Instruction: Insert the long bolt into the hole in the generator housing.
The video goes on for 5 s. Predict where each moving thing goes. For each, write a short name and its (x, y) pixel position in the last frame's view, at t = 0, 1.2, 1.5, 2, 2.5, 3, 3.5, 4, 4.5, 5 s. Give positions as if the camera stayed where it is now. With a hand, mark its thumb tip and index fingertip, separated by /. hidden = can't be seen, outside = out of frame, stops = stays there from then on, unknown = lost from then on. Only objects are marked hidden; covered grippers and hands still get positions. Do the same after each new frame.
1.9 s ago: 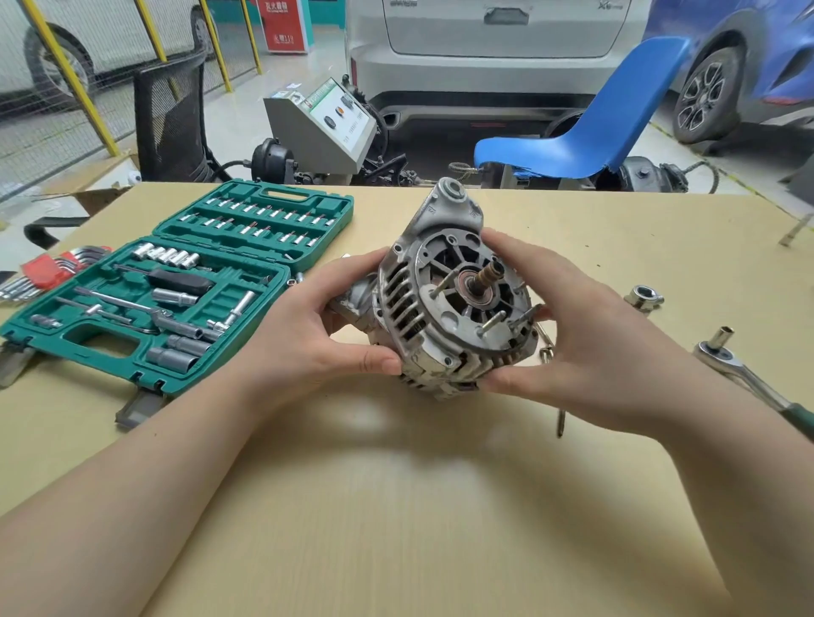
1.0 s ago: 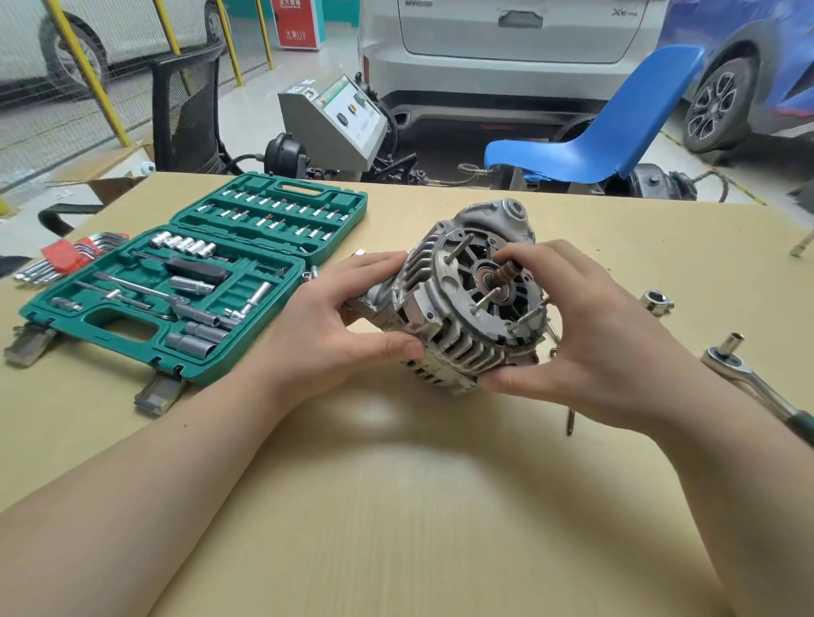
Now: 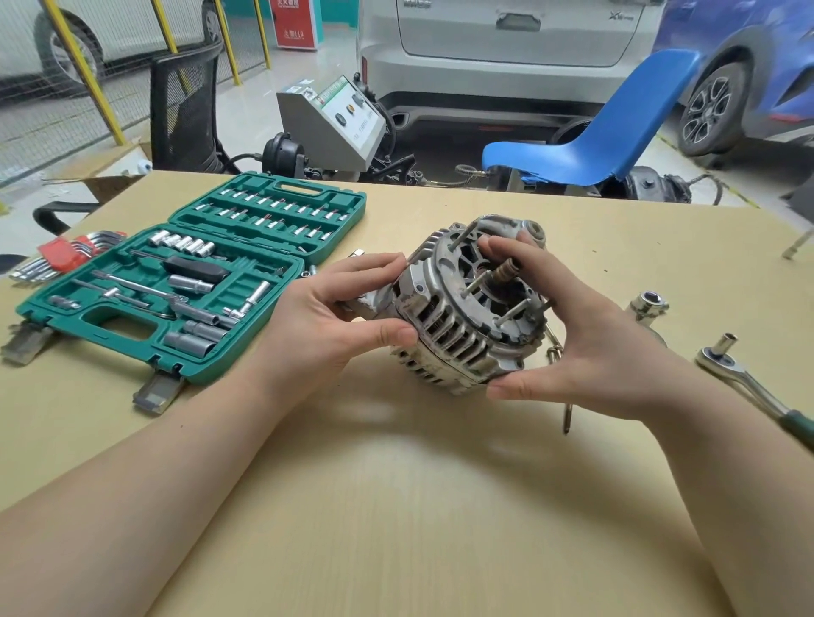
silver generator housing: (463, 307) (472, 305) (471, 305) (472, 306) (463, 298) (470, 306) (469, 308) (461, 316) (436, 318) (443, 319)
long steel bolt: hidden (529, 382) (529, 382) (529, 382) (498, 382) (553, 317) (460, 216) (425, 273) hidden hidden
long steel bolt: hidden (573, 312) (554, 356) (554, 356) (554, 356) (554, 356) (554, 356) hidden hidden hidden
left hand: (412, 339)/(403, 267) (418, 327)/(408, 261) (418, 325)/(405, 255) (417, 324)/(414, 250) (405, 302)/(404, 251) (413, 321)/(405, 261) (407, 325)/(404, 263) (407, 325)/(403, 261) (415, 346)/(391, 228) (411, 349)/(399, 237)
right hand: (490, 393)/(485, 247) (575, 310)/(570, 318) (559, 309)/(563, 307) (517, 366)/(525, 368) (500, 394)/(524, 391) (566, 321)/(572, 325) (481, 206)/(468, 190) (443, 269)/(430, 254) (405, 310)/(386, 251) (420, 291)/(403, 268)

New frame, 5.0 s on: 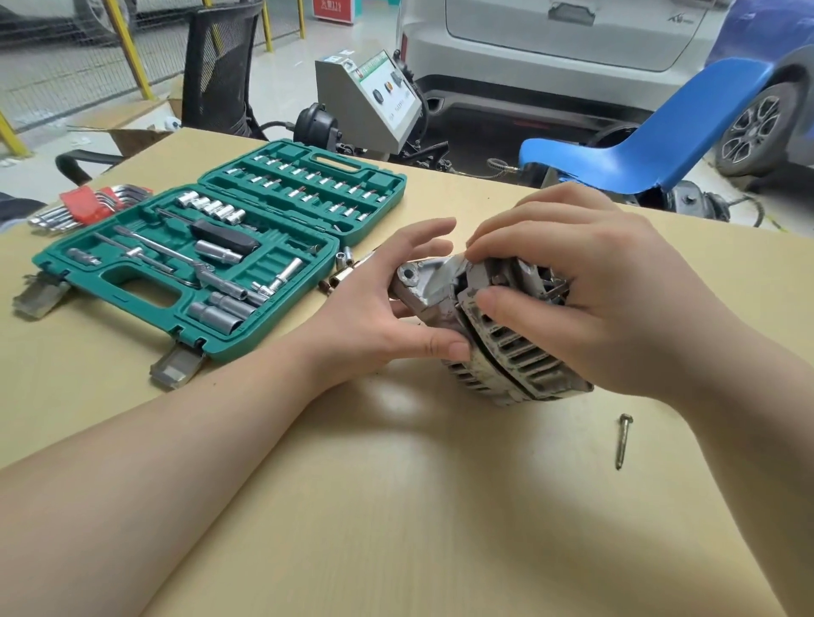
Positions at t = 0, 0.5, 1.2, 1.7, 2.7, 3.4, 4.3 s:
silver generator housing: (502, 324) (504, 325) (509, 324) (530, 312) (475, 312) (484, 315) (543, 320)
left hand: (462, 354)/(455, 227) (463, 345)/(455, 257) (457, 341)/(455, 254) (483, 330)/(472, 247) (387, 236)/(430, 247) (402, 249)/(430, 247) (461, 247)/(497, 235)
right hand: (487, 291)/(467, 263) (490, 294)/(472, 264) (496, 283)/(494, 269) (689, 144)/(657, 158) (635, 266)/(555, 288) (621, 259)/(558, 274) (638, 385)/(665, 408)

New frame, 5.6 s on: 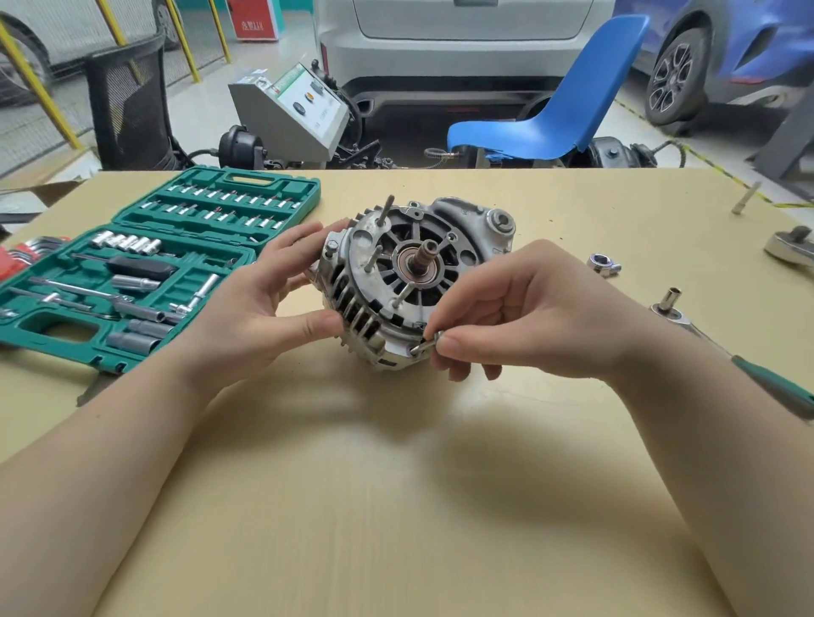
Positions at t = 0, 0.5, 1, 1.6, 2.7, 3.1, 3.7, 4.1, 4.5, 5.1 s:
long steel bolt: (427, 343) (417, 342) hidden hidden hidden hidden hidden (423, 348) (417, 347) (470, 330)
long steel bolt: hidden hidden hidden hidden hidden hidden hidden hidden (329, 254) (352, 284)
long steel bolt: (506, 307) (506, 307) (506, 307) (506, 307) (506, 307) (506, 307) (506, 307) (506, 307) (506, 307) (491, 292)
left hand: (347, 321)/(346, 237) (350, 327)/(342, 236) (350, 325)/(341, 238) (349, 326)/(343, 239) (336, 254)/(333, 236) (325, 243)/(339, 234) (330, 253)/(333, 238) (321, 247)/(327, 218) (302, 233)/(336, 233) (188, 190)/(237, 227)
right hand: (447, 336)/(439, 338) (420, 343)/(437, 344) (425, 333)/(453, 343) (418, 340)/(477, 353) (413, 339)/(469, 354) (424, 341)/(477, 370) (420, 340)/(477, 370) (601, 156)/(584, 214) (490, 295)/(497, 291) (496, 290)/(494, 277)

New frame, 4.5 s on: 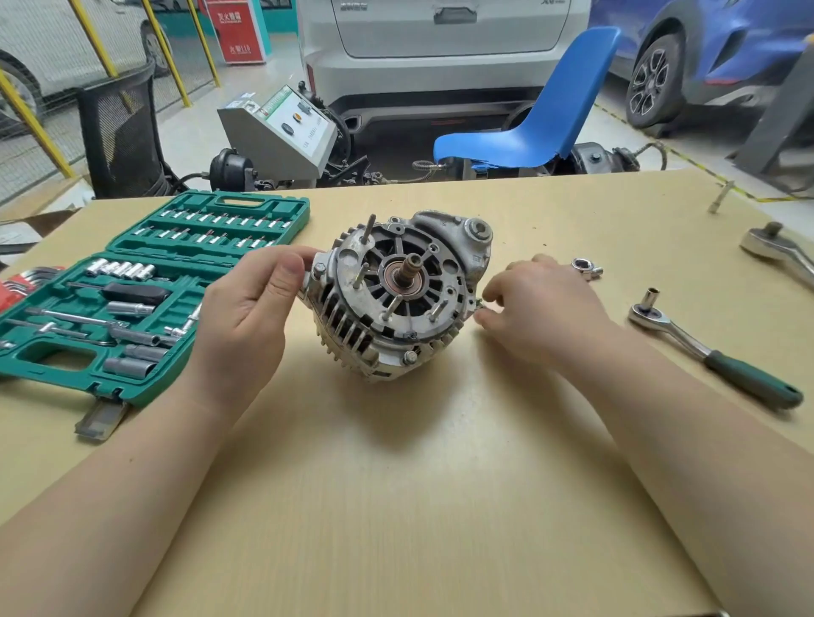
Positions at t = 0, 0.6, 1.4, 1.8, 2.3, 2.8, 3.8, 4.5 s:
silver generator housing: (394, 293) (387, 302) (385, 313) (371, 309) (289, 306) (288, 313) (427, 311) (394, 310)
long steel bolt: (410, 357) (460, 338) (477, 316) (457, 317) (273, 287) (274, 287) (494, 245) (444, 228)
long steel bolt: (318, 272) (342, 300) (391, 315) (359, 310) hidden hidden (435, 347) (446, 332)
left hand: (291, 254)/(324, 252) (180, 218)/(228, 251) (199, 239)/(214, 255) (263, 231)/(299, 243) (221, 236)/(280, 259) (221, 233)/(268, 253) (311, 257)/(336, 265) (280, 249)/(314, 259)
right hand: (477, 303)/(485, 299) (483, 298)/(481, 285) (465, 289)/(441, 267) (437, 305)/(409, 281) (323, 378)/(300, 289) (391, 313)/(377, 297) (486, 260)/(473, 238) (485, 231)/(473, 215)

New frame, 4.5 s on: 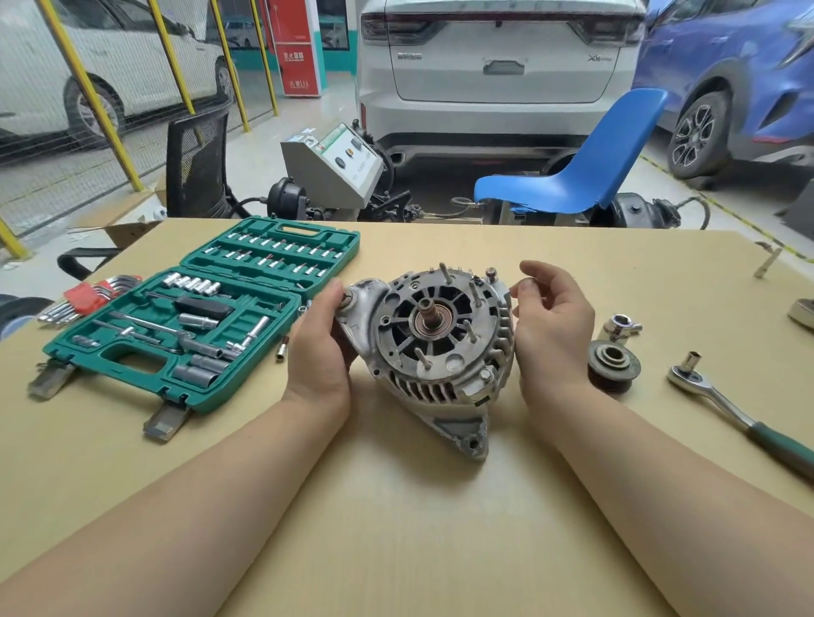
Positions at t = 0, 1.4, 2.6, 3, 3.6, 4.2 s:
silver generator housing: (435, 346) (410, 337) stops
long steel bolt: (491, 276) (411, 258) stops
long steel bolt: (486, 374) (491, 316) stops
long steel bolt: hidden hidden hidden (431, 377) (427, 388) (438, 392)
left hand: (341, 283)/(367, 293) (365, 287)/(384, 278) (366, 294)/(385, 289) (365, 294)/(384, 288) (364, 289)/(383, 285) (365, 287)/(380, 289)
right hand: (530, 282)/(520, 266) (498, 293)/(492, 281) unknown

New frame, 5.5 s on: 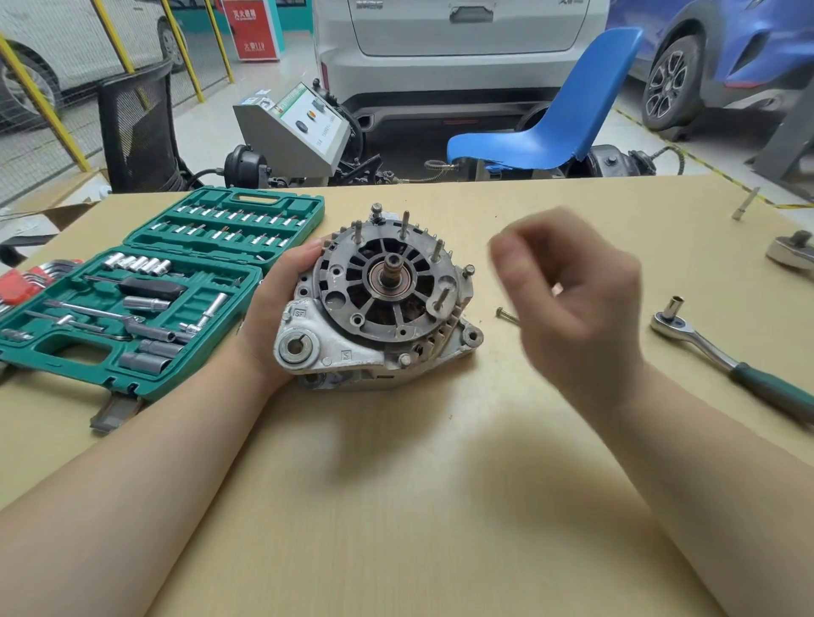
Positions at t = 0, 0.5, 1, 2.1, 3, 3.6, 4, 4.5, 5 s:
silver generator housing: (379, 303) (380, 304) (382, 307) (394, 315) (389, 316) (387, 317) (387, 315) (396, 315) (343, 329)
long steel bolt: (376, 212) (377, 212) (372, 214) (329, 229) (330, 230) (330, 231) (330, 230) hidden hidden
long steel bolt: (468, 271) (469, 271) (466, 268) (415, 228) (416, 229) (417, 229) (418, 230) (418, 227) (365, 227)
long steel bolt: (404, 360) (407, 359) (411, 360) (473, 299) hidden hidden hidden (472, 301) (407, 314)
long steel bolt: (509, 317) (495, 311) (510, 223) (491, 251) (402, 292) (389, 305) (419, 300) (482, 304) (450, 313)
left hand: (323, 240)/(344, 249) (321, 230)/(347, 241) (310, 224)/(365, 242) (311, 238)/(349, 238) (319, 241)/(344, 250) (317, 242)/(347, 253) (316, 242)/(354, 251) (360, 216)/(381, 215) (279, 250)/(326, 235)

